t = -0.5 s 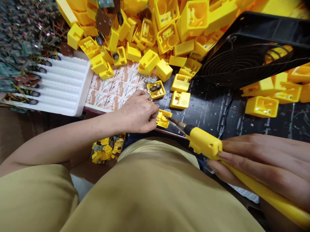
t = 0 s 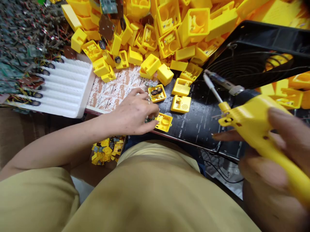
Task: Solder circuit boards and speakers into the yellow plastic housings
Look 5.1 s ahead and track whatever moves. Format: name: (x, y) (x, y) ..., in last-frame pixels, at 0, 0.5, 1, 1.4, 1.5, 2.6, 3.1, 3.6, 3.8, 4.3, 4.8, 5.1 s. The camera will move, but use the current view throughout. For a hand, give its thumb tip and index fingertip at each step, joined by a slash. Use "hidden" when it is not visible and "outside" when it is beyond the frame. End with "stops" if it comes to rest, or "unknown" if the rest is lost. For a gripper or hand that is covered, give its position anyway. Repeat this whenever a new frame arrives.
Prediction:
yellow soldering gun: (215, 118) (224, 84) (155, 67) (154, 66) (156, 50) (189, 67) (179, 73) (193, 104) (200, 118) (194, 115) (201, 114) (222, 110)
yellow plastic housing: (157, 93) (157, 93) (153, 100) (150, 106) (150, 107) (164, 93) (163, 101) (165, 102) stops
circuit board with wired speaker: (149, 119) (141, 125) stops
circuit board with wired speaker: (156, 92) (155, 90) (136, 100) (138, 96) (140, 99) hidden hidden hidden hidden hidden hidden hidden
left hand: (155, 117)/(151, 117) (148, 88)/(147, 91) (131, 81)/(135, 88) (133, 95)/(131, 97) (134, 91)/(135, 93) (153, 91)/(155, 93) (151, 97)/(150, 101) (156, 100)/(151, 103) stops

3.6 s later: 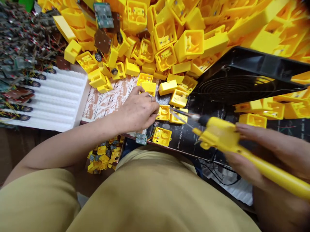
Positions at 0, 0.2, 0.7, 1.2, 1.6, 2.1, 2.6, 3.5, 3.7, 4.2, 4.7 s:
yellow soldering gun: (192, 123) (199, 137) (193, 133) (200, 133) (219, 129) (216, 113) (213, 97) (191, 90) (184, 96) (146, 95) (152, 100)
yellow plastic housing: (163, 113) (163, 112) (164, 112) (165, 112) (165, 114) (164, 114) (164, 114) (171, 113) (169, 114) hidden hidden
yellow plastic housing: (145, 79) (145, 79) (145, 79) (145, 79) (145, 79) (145, 79) (146, 79) (140, 124) (140, 124) (143, 120) (145, 122)
circuit board with wired speaker: hidden hidden hidden hidden hidden hidden hidden (129, 110) (122, 114) (134, 107) (136, 105)
left hand: (155, 113)/(150, 115) (154, 113)/(150, 116) (155, 113)/(150, 115) (155, 112)/(151, 115) (157, 112)/(151, 115) (156, 112)/(151, 114) (148, 98)/(145, 80) (122, 124)/(131, 114) (107, 112)/(116, 109) (132, 112)/(136, 112) (133, 116)/(130, 115)

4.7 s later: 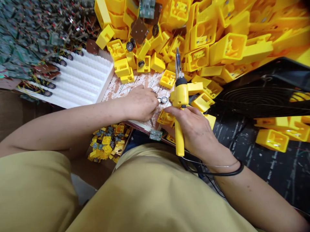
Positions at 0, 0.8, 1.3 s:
yellow soldering gun: (180, 97) (230, 112) hidden
circuit board with wired speaker: (157, 101) (151, 105) (156, 105)
left hand: (152, 111)/(148, 110) (158, 110)/(158, 112) (159, 109)/(157, 111)
right hand: (167, 123)/(165, 111) (200, 135)/(207, 125) unknown

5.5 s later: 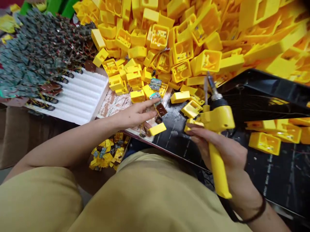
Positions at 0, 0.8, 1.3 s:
yellow soldering gun: (217, 121) (192, 122) (197, 125)
yellow plastic housing: (157, 130) (168, 137) (172, 134)
circuit board with wired speaker: (147, 127) (165, 129) (174, 130)
left hand: (157, 114)/(162, 101) (143, 128)/(151, 125) (165, 130)/(165, 131)
right hand: (189, 140)/(193, 131) (169, 145)/(173, 132) (169, 143)/(175, 133)

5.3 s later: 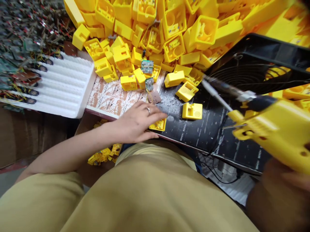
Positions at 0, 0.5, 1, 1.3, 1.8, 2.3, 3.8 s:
yellow soldering gun: hidden hidden (205, 86) (226, 87) (226, 95) (180, 87) (210, 147)
yellow plastic housing: (158, 124) (102, 125) hidden hidden hidden hidden hidden
yellow plastic housing: (128, 82) (128, 82) (126, 91) (124, 98) (161, 102) (162, 104) (169, 120)
circuit board with wired speaker: (154, 97) (154, 97) (150, 101) (147, 104) (148, 114) (147, 112) hidden
left hand: (160, 131)/(165, 117) (110, 127)/(115, 114) unknown

